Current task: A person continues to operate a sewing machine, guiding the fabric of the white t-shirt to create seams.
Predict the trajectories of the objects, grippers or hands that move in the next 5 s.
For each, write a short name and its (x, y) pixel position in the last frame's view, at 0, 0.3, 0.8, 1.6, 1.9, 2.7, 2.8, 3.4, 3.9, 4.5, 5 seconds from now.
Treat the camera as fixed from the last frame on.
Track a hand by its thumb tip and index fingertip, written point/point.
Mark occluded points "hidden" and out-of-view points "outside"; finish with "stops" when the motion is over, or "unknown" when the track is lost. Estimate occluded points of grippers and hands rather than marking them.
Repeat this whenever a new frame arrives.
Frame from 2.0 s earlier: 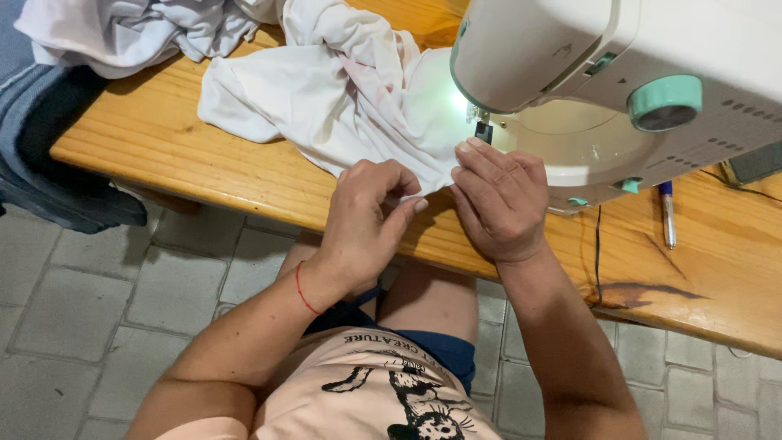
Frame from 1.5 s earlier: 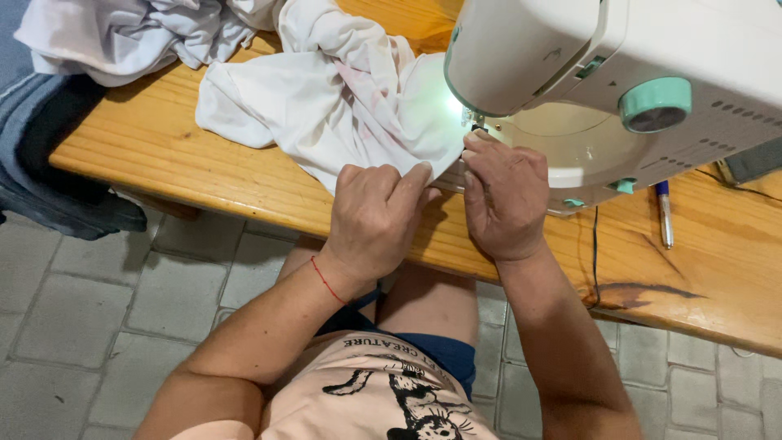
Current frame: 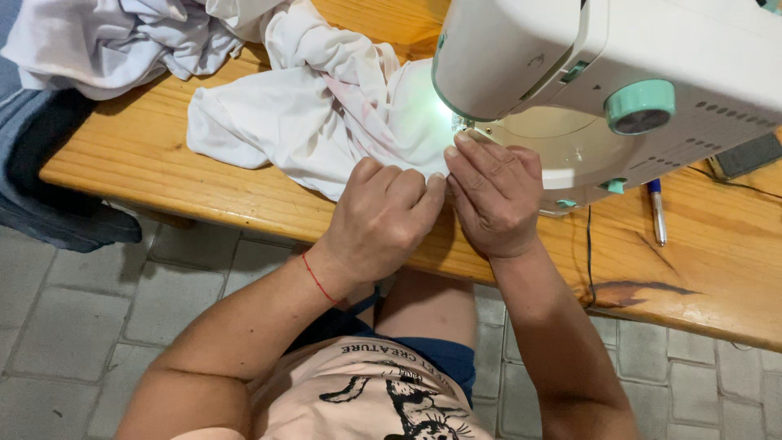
white t-shirt with pink patch: (336, 110) (337, 111) (335, 106) (337, 106) (330, 100) (321, 82) (320, 81) (312, 81) stops
left hand: (430, 177)/(439, 180) (432, 172)/(429, 189) (447, 167)/(441, 189) (451, 176)/(451, 183) (451, 167)/(444, 138) (432, 103)/(419, 108) (425, 100)/(423, 105) (448, 72)/(446, 68) (439, 75)/(436, 66) (408, 87)/(425, 85) (413, 83)/(409, 94)
right hand: (448, 168)/(444, 155) (441, 176)/(442, 170) (452, 164)/(449, 157) (455, 176)/(448, 164) (448, 186)/(443, 175) (466, 185)/(459, 187) (460, 184)/(458, 186) (469, 184)/(458, 183) (463, 183)/(454, 179) (456, 183)/(448, 180) (466, 186)/(451, 182)

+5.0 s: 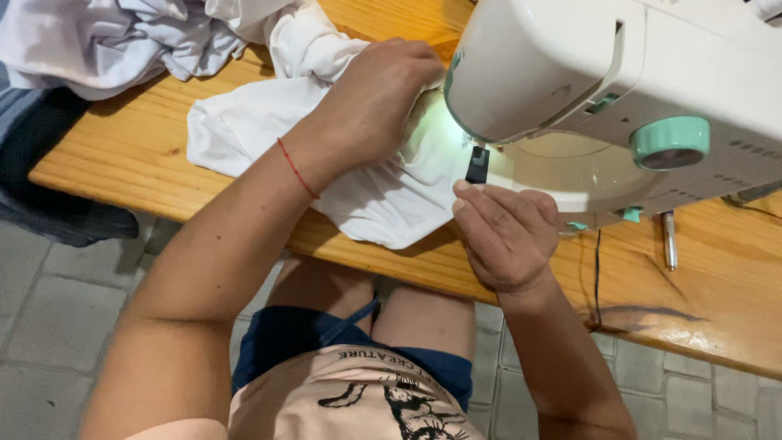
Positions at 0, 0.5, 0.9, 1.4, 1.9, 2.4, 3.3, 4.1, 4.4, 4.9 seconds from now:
white t-shirt with pink patch: (310, 95) (327, 118) (329, 118) stops
left hand: (421, 99)/(417, 109) (427, 179)/(446, 180) (424, 179)/(453, 180) (431, 170)/(444, 162) (457, 205)/(439, 173) (444, 220)/(460, 171) (436, 237)/(454, 167) (436, 247)/(449, 185) (441, 271)/(445, 211) (441, 232)/(433, 230)
right hand: (473, 213)/(458, 207) (476, 208)/(464, 205) (472, 204)/(463, 208) (471, 203)/(465, 209) (476, 207)/(466, 205) (475, 207)/(470, 203) (497, 193)/(486, 182) (488, 187)/(472, 174) (488, 192)/(471, 189) (483, 198)/(468, 202)

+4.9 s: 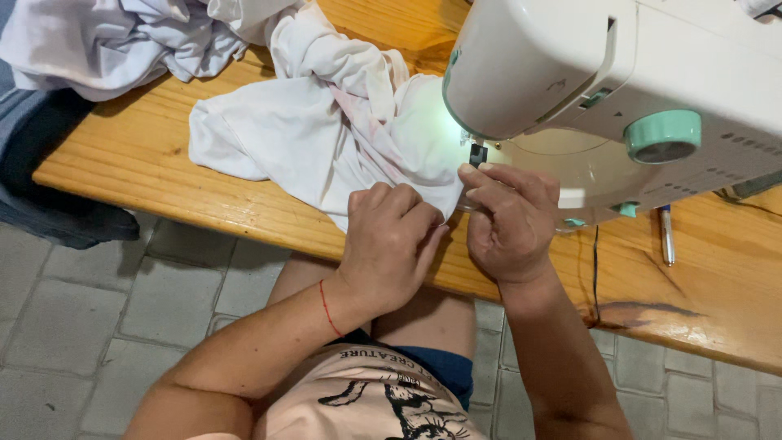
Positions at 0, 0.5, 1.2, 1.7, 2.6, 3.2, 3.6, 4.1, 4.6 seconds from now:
white t-shirt with pink patch: (335, 120) (338, 120) (319, 87) stops
left hand: (442, 228)/(434, 226) (442, 235)/(442, 221) (442, 78)/(449, 77) (457, 78)/(448, 66) (453, 77)/(445, 58) (453, 74)/(445, 59) (452, 69)/(446, 60) (453, 63)/(454, 62) (446, 58)/(454, 57)
right hand: (483, 194)/(469, 198) (457, 191)/(446, 185) (467, 195)/(453, 184) (471, 194)/(453, 184) (466, 190)/(451, 181) (463, 191)/(453, 178) (463, 184)/(453, 173) (463, 178)/(453, 170) (461, 186)/(450, 181)

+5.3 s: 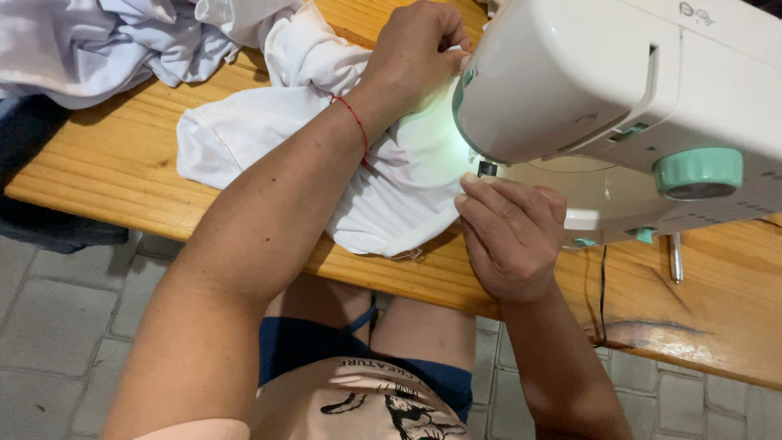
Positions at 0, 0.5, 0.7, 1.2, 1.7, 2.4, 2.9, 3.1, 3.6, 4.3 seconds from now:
white t-shirt with pink patch: (318, 100) (317, 101) (318, 100) (316, 101) (336, 150) (335, 147) (336, 156) (336, 155) (337, 175) (337, 169)
left hand: (454, 62)/(455, 59) (459, 59)/(452, 56) (457, 57)/(449, 56) (449, 53)/(449, 47) (409, 262)/(388, 245) (367, 228)/(374, 224) (412, 246)/(411, 238) (407, 244)/(394, 230) (471, 282)/(468, 274) (463, 257)/(465, 243)
right hand: (465, 203)/(460, 199) (465, 200)/(464, 195) (463, 201)/(464, 193) (462, 199)/(462, 191) (453, 209)/(459, 189) (460, 208)/(462, 192) (470, 208)/(467, 182) (468, 215)/(468, 183) (471, 199)/(462, 182) (467, 224)/(463, 218)

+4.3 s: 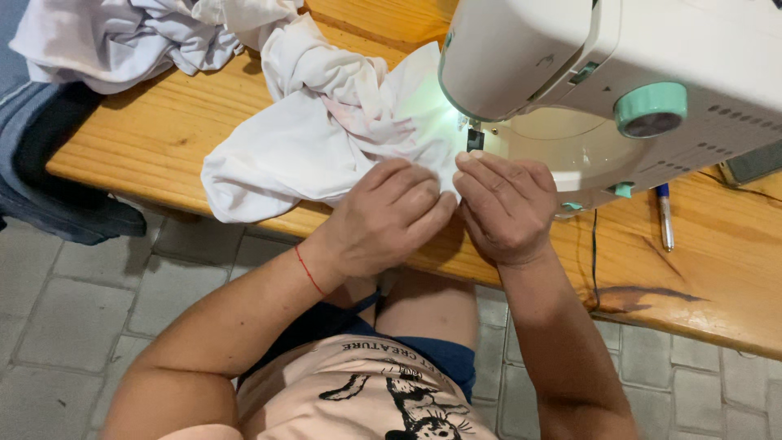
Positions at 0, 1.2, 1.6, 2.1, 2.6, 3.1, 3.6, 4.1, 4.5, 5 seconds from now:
white t-shirt with pink patch: (336, 132) (369, 138) stops
left hand: (451, 207)/(453, 195) (438, 71)/(444, 61) (431, 66)/(440, 56) (437, 64)/(447, 63) (436, 64)/(443, 60) (442, 63)/(445, 60) (442, 65)/(445, 60) (443, 66)/(443, 61) (442, 64)/(444, 59) (438, 59)/(447, 57)

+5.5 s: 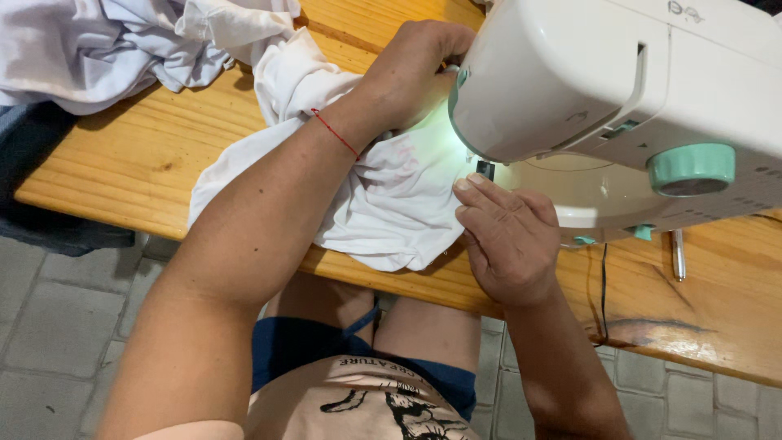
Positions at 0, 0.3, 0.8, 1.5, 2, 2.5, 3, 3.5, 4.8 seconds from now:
white t-shirt with pink patch: (369, 161) (369, 161) (370, 159) (364, 176) (382, 159) (326, 139) (328, 129) (336, 135) (335, 177)
left hand: (438, 77)/(468, 74) (442, 74)/(459, 73) (446, 71)/(453, 69) (362, 135)/(351, 103) (362, 117)/(349, 128) (421, 243)/(409, 227) (436, 190)/(421, 170) (420, 192)/(432, 196) (470, 296)/(464, 273)
right hand: (468, 219)/(459, 216) (466, 220)/(456, 215) (463, 220)/(453, 216) (461, 221)/(449, 213) (451, 217)/(454, 218) (446, 231)/(459, 220) stops

